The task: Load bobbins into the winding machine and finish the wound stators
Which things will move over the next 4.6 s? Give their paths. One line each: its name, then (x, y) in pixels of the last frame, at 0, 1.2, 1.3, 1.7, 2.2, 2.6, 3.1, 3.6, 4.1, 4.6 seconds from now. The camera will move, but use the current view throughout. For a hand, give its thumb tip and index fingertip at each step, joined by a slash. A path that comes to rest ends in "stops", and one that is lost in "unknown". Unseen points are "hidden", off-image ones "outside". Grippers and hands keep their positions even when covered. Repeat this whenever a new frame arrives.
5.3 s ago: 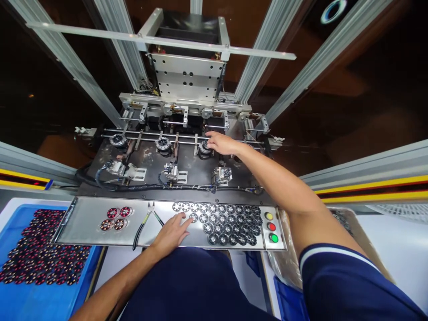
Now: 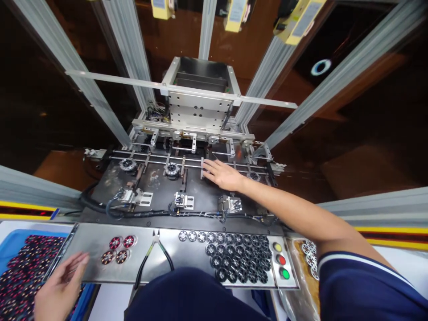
right hand: (212, 177)/(200, 174) (281, 236)/(282, 220) (290, 258)/(293, 241) (271, 281)/(282, 269) (275, 280)/(282, 269) (273, 272)/(279, 258) (270, 270)/(277, 257) stops

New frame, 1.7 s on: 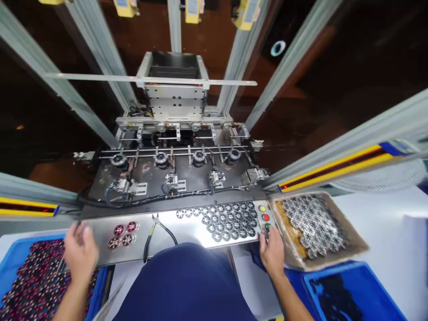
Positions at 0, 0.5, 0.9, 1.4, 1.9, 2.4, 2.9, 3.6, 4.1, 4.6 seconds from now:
right hand: (260, 235)/(267, 224) (262, 234)/(268, 224) (261, 228)/(264, 216) stops

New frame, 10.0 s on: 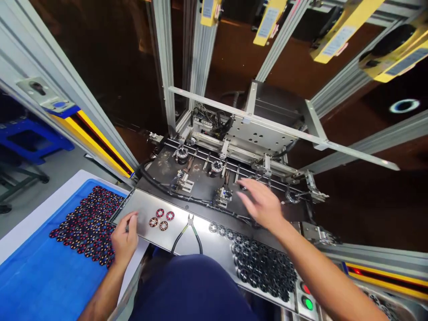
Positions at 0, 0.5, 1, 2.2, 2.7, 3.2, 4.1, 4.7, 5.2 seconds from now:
left hand: (134, 218)/(137, 213) (134, 210)/(136, 205) (182, 162)/(183, 153) (186, 159)/(184, 147) (218, 179)/(220, 168) (217, 180)/(221, 168) (225, 181)/(222, 169) (256, 202)/(260, 187) (253, 201)/(259, 187)
right hand: (240, 194)/(237, 184) (181, 160)/(182, 158) unknown

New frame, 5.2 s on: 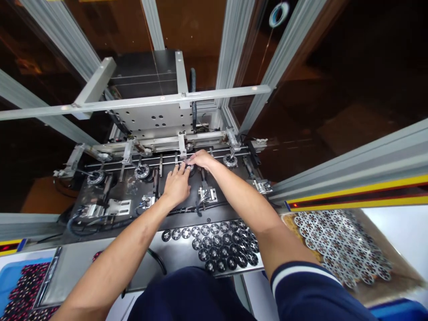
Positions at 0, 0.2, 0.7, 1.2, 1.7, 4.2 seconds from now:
left hand: (189, 187)/(190, 169) (188, 187)/(190, 169) (222, 177)/(231, 162) (223, 179)/(234, 164) (224, 178)/(234, 164) (85, 290)/(70, 288)
right hand: (185, 160)/(188, 159) (186, 159)/(190, 158) (233, 159)/(235, 156) (233, 148)/(236, 145) (238, 158)/(240, 158) (263, 260)/(277, 245)

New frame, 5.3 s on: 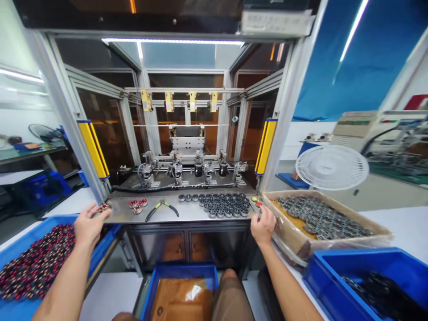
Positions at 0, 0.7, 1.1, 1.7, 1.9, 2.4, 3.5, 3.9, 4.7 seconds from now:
copper-wound stator: hidden (166, 267) (169, 270) (172, 265) (177, 270) (173, 270) (175, 276) (174, 280) (172, 275)
right hand: (256, 214)/(258, 206) (169, 268)/(176, 273) (193, 287)/(193, 287) (189, 278)/(182, 288) (185, 266)/(189, 280) (188, 291)/(193, 285) (183, 276)/(188, 272) (187, 269)/(188, 270) (180, 285)/(184, 272)

